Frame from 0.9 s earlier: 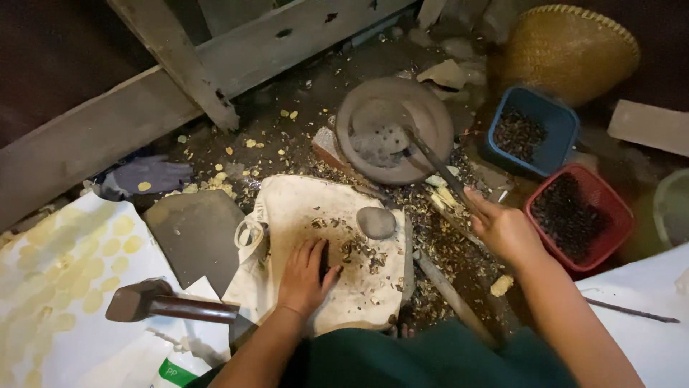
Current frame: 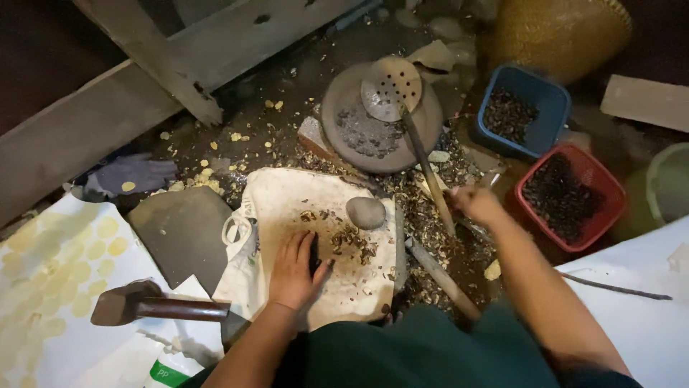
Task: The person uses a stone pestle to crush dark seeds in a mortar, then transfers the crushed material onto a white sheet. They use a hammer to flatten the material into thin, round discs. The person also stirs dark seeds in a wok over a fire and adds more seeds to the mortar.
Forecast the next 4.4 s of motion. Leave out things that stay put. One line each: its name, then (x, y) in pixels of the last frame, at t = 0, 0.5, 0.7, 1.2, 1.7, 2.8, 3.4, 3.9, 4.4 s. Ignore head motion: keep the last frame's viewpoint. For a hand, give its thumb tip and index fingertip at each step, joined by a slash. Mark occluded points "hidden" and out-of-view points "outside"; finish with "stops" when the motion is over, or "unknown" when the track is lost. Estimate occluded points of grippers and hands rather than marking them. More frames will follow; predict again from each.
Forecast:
long thin wooden stick: (576, 279) (546, 247) (548, 236) (528, 222) (536, 223) (540, 231) (536, 228) (546, 239) (546, 248)
right hand: (457, 188)/(458, 196) (457, 224)/(456, 217) (463, 215)/(458, 217) (462, 211)/(458, 202) (465, 211)/(461, 198) (471, 216)/(467, 205) (458, 225)/(474, 228) (476, 230)/(471, 215) (483, 225)/(474, 211)

